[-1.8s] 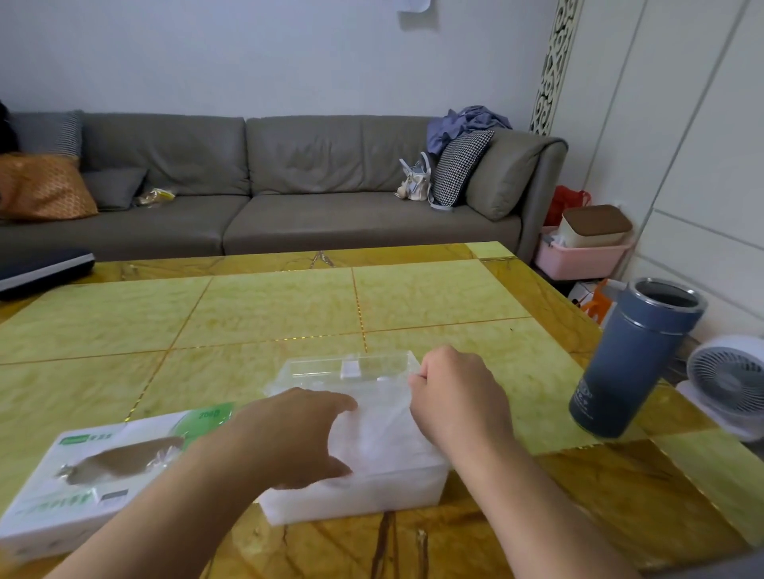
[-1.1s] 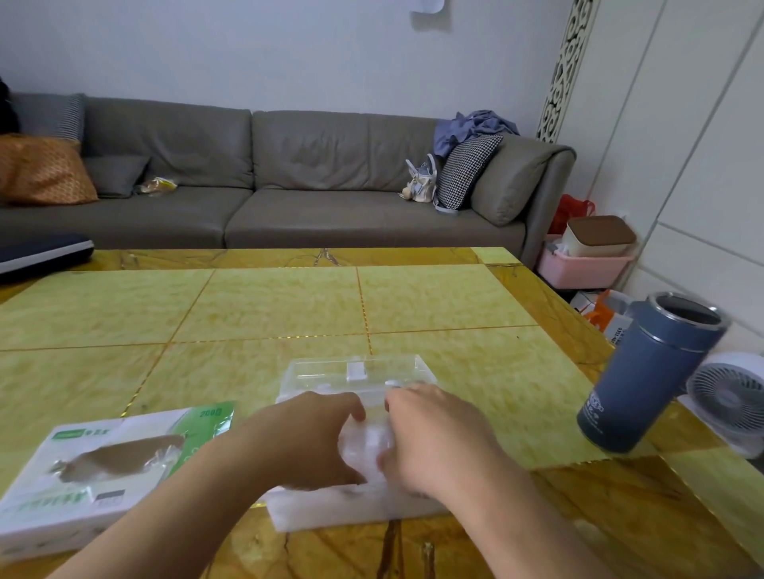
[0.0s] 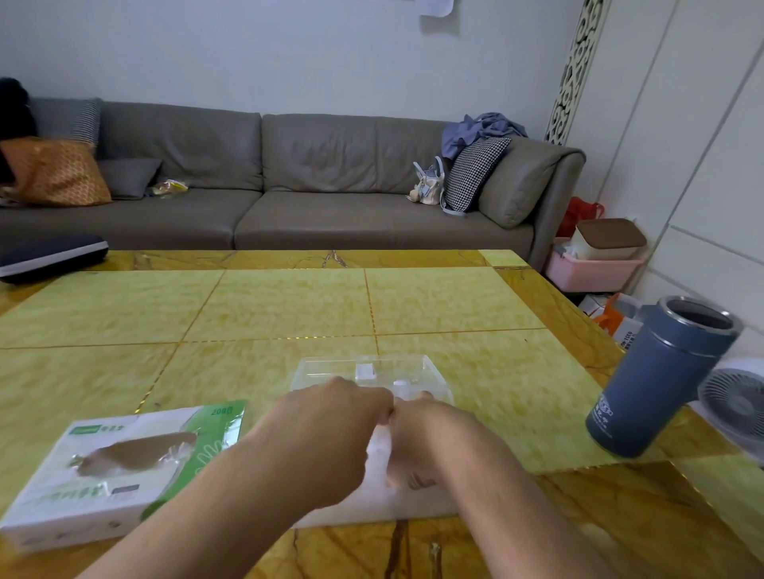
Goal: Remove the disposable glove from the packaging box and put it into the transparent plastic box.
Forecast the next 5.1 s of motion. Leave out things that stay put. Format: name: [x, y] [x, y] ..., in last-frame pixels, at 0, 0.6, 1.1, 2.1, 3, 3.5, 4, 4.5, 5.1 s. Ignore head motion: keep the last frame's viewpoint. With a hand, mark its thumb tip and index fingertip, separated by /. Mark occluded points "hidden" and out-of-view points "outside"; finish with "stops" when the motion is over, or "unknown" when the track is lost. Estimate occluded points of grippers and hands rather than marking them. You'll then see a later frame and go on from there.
clear disposable glove: [377, 456] [376, 455] [378, 452] [361, 434] [361, 434] [361, 434] [361, 434] hidden hidden
clear disposable glove: hidden hidden hidden [178, 471] [169, 465] [140, 443] [101, 398] [223, 434] [266, 402]
left hand: [353, 434]/[382, 410] [338, 449]/[333, 435] [330, 448]/[327, 422] [137, 474]/[119, 502] [171, 436]/[169, 450] [168, 419]/[140, 430] [77, 342]/[96, 353] [194, 383]/[195, 407] [173, 366]/[193, 376]
right hand: [405, 470]/[390, 410] [418, 466]/[404, 430] [401, 450]/[403, 443] [195, 552]/[200, 518] outside/[183, 534] outside/[188, 541] [184, 520]/[156, 460] [256, 374]/[269, 391] [332, 353]/[327, 369]

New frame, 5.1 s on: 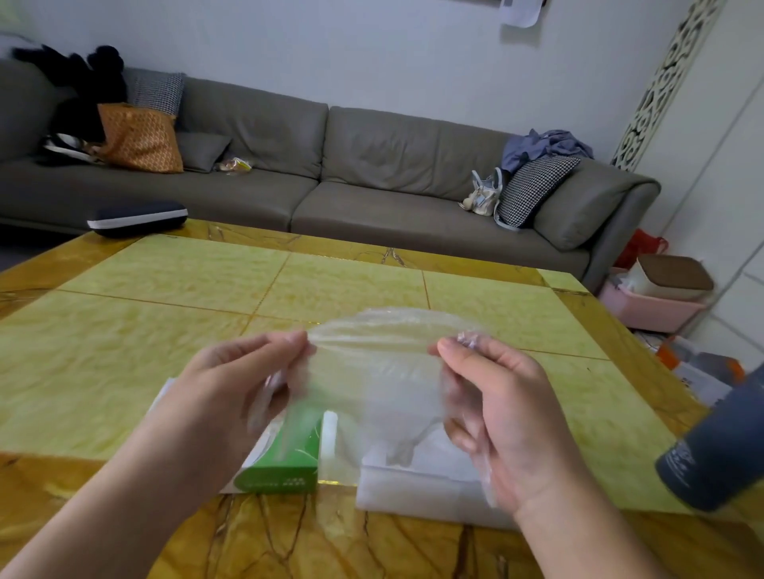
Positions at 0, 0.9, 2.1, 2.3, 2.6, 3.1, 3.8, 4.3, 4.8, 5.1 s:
clear disposable glove: [380, 388] [388, 364] [422, 436] [464, 395] [477, 416] [504, 440] [490, 450] [496, 460] [479, 461] [476, 458]
left hand: [306, 340]/[316, 352] [425, 426]/[412, 408] [362, 427]/[376, 417] [314, 354]/[331, 355] [449, 358]/[471, 355] [467, 462]/[453, 404] [457, 470]/[451, 420] [464, 452]/[464, 407] [433, 479]/[409, 419] [406, 454]/[403, 443]
right hand: [443, 351]/[434, 366] [455, 342]/[440, 348] [458, 373]/[446, 375] [510, 353]/[504, 357] [512, 393]/[525, 418] [530, 405]/[546, 423] [524, 474]/[517, 474] [508, 470]/[507, 469] [506, 475]/[502, 476] [514, 475]/[490, 435]

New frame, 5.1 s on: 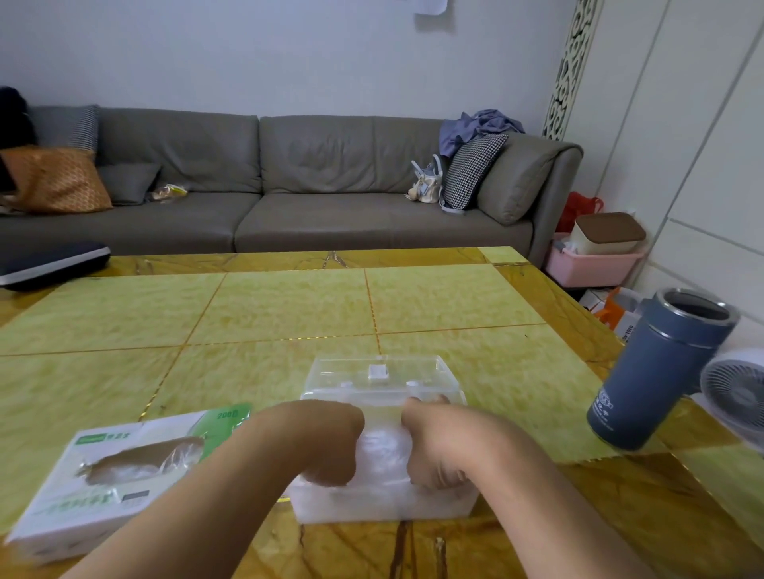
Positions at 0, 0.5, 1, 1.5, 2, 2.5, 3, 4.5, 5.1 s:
clear disposable glove: [382, 450] [380, 446] [282, 442] stops
clear disposable glove: hidden hidden hidden hidden hidden [173, 476] [163, 451] [107, 441] [152, 425]
left hand: [333, 458]/[333, 447] [333, 457]/[344, 424] [130, 429]/[142, 442] [188, 446]/[169, 480] [138, 469]/[147, 490] [168, 451]/[170, 469] [138, 406]/[148, 417] [94, 363]/[109, 370] [135, 361]/[175, 375]
right hand: [439, 456]/[422, 421] [445, 451]/[423, 443] [361, 412]/[314, 378] [198, 548]/[152, 476] [200, 540]/[153, 487] [200, 543]/[147, 496] [199, 544]/[147, 498] [191, 559]/[144, 477] [141, 454]/[165, 428]

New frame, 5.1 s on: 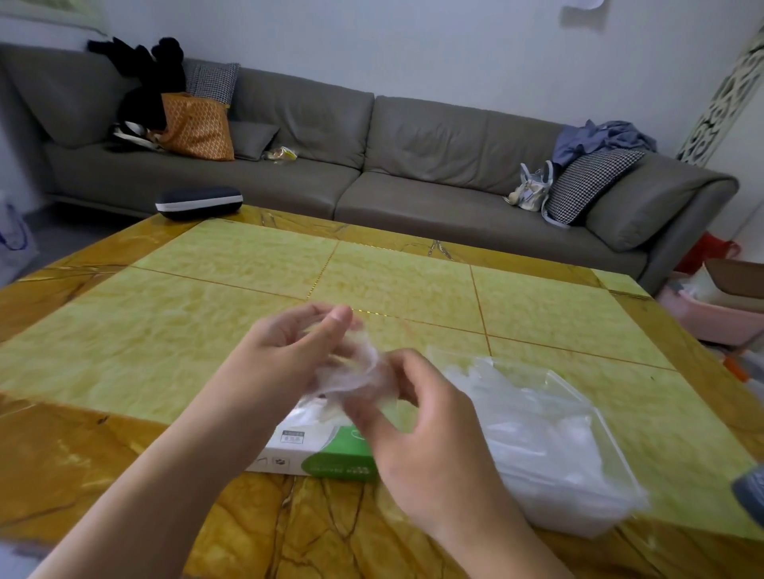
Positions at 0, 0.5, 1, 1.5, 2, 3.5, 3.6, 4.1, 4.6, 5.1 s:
clear disposable glove: [349, 372] [392, 381] [424, 413] [446, 417] [484, 398] [537, 396] [519, 397] [544, 427] [520, 444] [523, 454]
left hand: [346, 310]/[364, 331] [364, 346]/[364, 361] [402, 386]/[414, 386] [378, 341]/[407, 372] [422, 372]/[411, 398] [492, 378]/[448, 393] [474, 341]/[438, 344] [523, 452]/[514, 418] [509, 464]/[506, 428] [528, 442]/[539, 401]
right hand: [340, 396]/[359, 378] [426, 378]/[450, 385] [461, 357]/[464, 378] [499, 341]/[479, 372] [582, 328]/[546, 352] [610, 381]/[606, 392] [609, 391]/[606, 404] [623, 420]/[629, 436] [587, 423]/[578, 401] [563, 472]/[517, 403]

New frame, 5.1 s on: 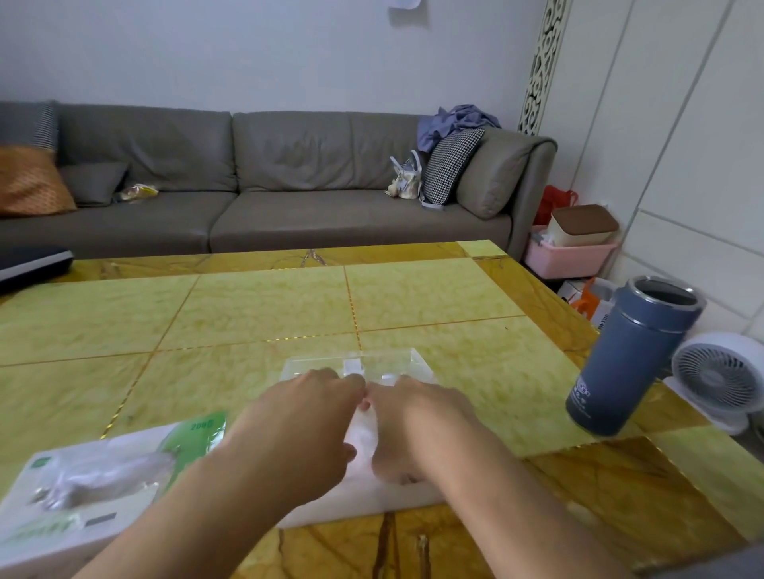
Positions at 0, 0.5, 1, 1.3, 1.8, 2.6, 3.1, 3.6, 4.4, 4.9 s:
clear disposable glove: [362, 448] [360, 452] [354, 455] [364, 457] [348, 463] [365, 449] [360, 454] [361, 439] [323, 432] [323, 432]
left hand: [359, 435]/[367, 392] [313, 466]/[329, 431] [275, 453]/[315, 431] [294, 466]/[342, 394] [257, 462]/[331, 427] [303, 471]/[314, 479] [302, 449]/[314, 450] [296, 458]/[303, 436] [93, 428]/[109, 431] [137, 462]/[106, 485]
right hand: [398, 452]/[359, 397] [419, 452]/[415, 450] [415, 457]/[410, 458] [410, 460]/[410, 455] [413, 454]/[409, 461] [399, 454]/[398, 456] [399, 464]/[394, 466] [363, 445]/[373, 431] [174, 578]/[154, 564] outside/[160, 554]

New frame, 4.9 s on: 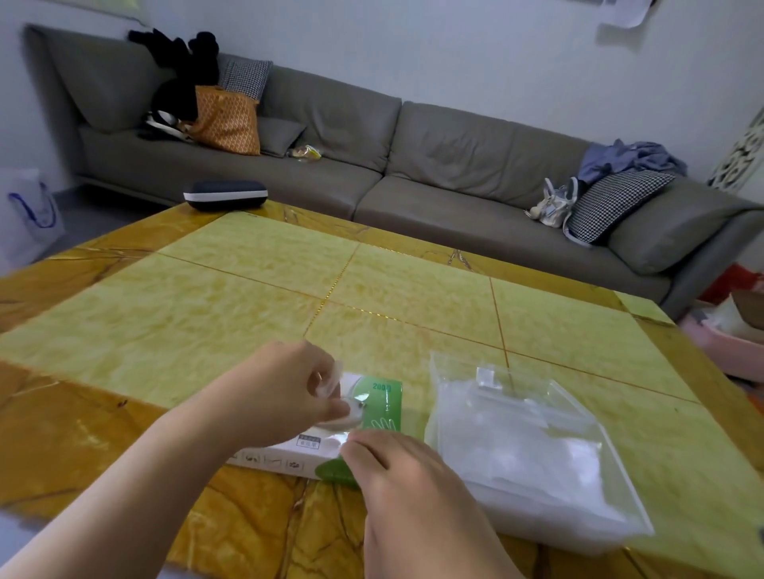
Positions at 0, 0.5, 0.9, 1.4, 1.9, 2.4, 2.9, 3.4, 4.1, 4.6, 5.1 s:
clear disposable glove: [334, 400] [308, 389] [316, 398] [324, 350] [380, 302] [458, 401] [486, 416] [499, 429] [517, 437] [536, 394] [540, 426]
left hand: [351, 401]/[325, 409] [284, 319]/[294, 328] [325, 358]/[315, 372] [329, 304]/[325, 280] [350, 281]/[355, 237] [417, 353]/[429, 312] [445, 388]/[448, 383] [444, 365]/[451, 393] [447, 400]/[433, 418] [474, 409]/[471, 414] [502, 392]/[494, 366]
right hand: [375, 563]/[348, 487] [363, 490]/[331, 425] [358, 489]/[330, 426] [369, 507]/[342, 453] [440, 443]/[400, 410] [515, 379]/[523, 385] [512, 380]/[503, 383] [534, 371]/[525, 371] [570, 401]/[558, 412] [591, 389]/[575, 394] [606, 426]/[608, 456]

